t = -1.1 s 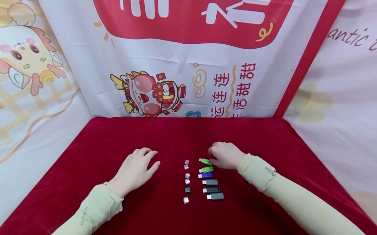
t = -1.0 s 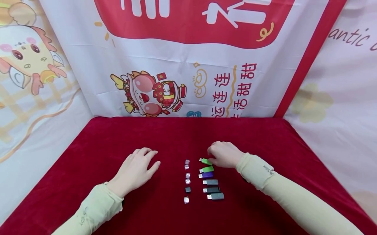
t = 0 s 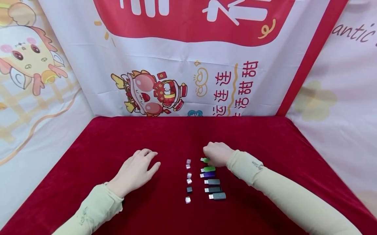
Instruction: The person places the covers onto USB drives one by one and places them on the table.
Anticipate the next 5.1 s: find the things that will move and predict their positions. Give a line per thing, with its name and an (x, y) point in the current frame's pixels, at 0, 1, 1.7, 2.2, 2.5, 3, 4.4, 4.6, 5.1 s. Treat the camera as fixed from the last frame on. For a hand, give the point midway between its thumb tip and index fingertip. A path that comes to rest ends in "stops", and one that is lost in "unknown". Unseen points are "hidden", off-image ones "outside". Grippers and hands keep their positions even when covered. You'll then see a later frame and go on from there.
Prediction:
green USB drive: (206, 161) (207, 153) (209, 152) (210, 150) (210, 150) (210, 150) (211, 150) stops
clear plastic USB cap: (188, 161) (188, 161) (188, 161) (188, 161) (188, 161) (189, 161) (190, 156) (189, 150) (188, 146)
left hand: (155, 159) (161, 157) (172, 156) (181, 157) (184, 159) (187, 161) (186, 159) (186, 153) (187, 150)
right hand: (206, 162) (204, 156) (205, 156) (207, 154) (207, 154) (207, 155) (208, 154) (208, 152) (208, 150)

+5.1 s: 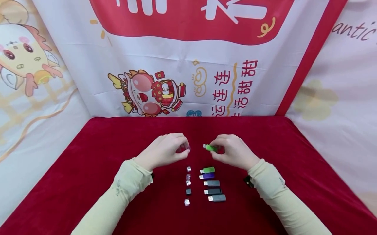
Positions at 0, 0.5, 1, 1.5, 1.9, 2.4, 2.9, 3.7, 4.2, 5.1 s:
green USB drive: (210, 148) (209, 149) (208, 150) (207, 151) (206, 152) (205, 154) (206, 158) (205, 156) (203, 151) (201, 151)
clear plastic USB cap: (187, 148) (189, 149) (192, 152) (192, 151) (192, 151) (194, 153) (196, 157) (196, 155) (196, 151) (195, 151)
left hand: (185, 151) (186, 154) (189, 156) (188, 154) (189, 154) (192, 158) (193, 161) (193, 159) (193, 156) (192, 155)
right hand: (207, 152) (206, 152) (205, 154) (204, 155) (204, 156) (203, 158) (202, 160) (202, 160) (200, 155) (200, 153)

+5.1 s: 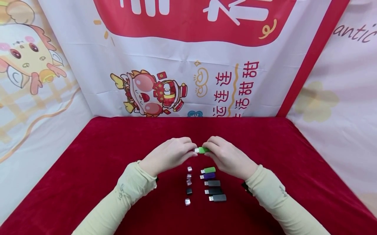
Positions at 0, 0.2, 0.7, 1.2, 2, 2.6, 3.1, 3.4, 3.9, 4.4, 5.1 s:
green USB drive: (202, 150) (202, 150) (202, 151) (202, 153) (205, 157) (203, 159) stops
clear plastic USB cap: (196, 150) (196, 151) (196, 151) (197, 154) (200, 157) (199, 159) stops
left hand: (193, 154) (193, 154) (193, 155) (193, 158) (184, 154) (183, 157) (182, 160) (179, 159) (180, 159) stops
right hand: (201, 153) (201, 153) (201, 153) (201, 156) (204, 159) (202, 161) (202, 160) (208, 157) (207, 166) (205, 171) (206, 171)

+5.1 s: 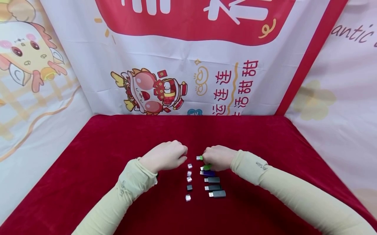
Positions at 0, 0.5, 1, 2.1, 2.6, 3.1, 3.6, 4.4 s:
green USB drive: (206, 168) (206, 167) (209, 159) (215, 146) stops
clear plastic USB cap: (190, 166) (190, 166) (190, 166) (190, 166) (190, 165) (190, 164) (190, 164) (188, 157)
left hand: (182, 159) (181, 158) (181, 157) (186, 164) (186, 167) (187, 167) (187, 168) (186, 159)
right hand: (206, 169) (206, 168) (206, 162) (213, 151) stops

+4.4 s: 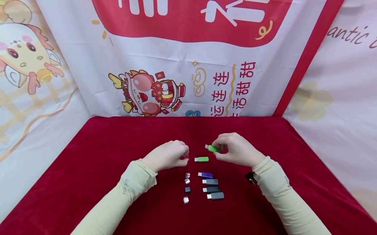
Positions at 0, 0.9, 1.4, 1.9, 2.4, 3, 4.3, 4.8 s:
green USB drive: (212, 149) (210, 149) (209, 151) (206, 154) (206, 155) (205, 157) (206, 160) (207, 157)
clear plastic USB cap: (186, 158) (189, 151) (191, 152) (193, 154) (194, 154) (195, 156) (197, 159) (199, 156)
left hand: (184, 160) (186, 153) (189, 155) (191, 156) (192, 157) (192, 158) (193, 161) (195, 159)
right hand: (210, 153) (209, 154) (207, 155) (204, 158) stops

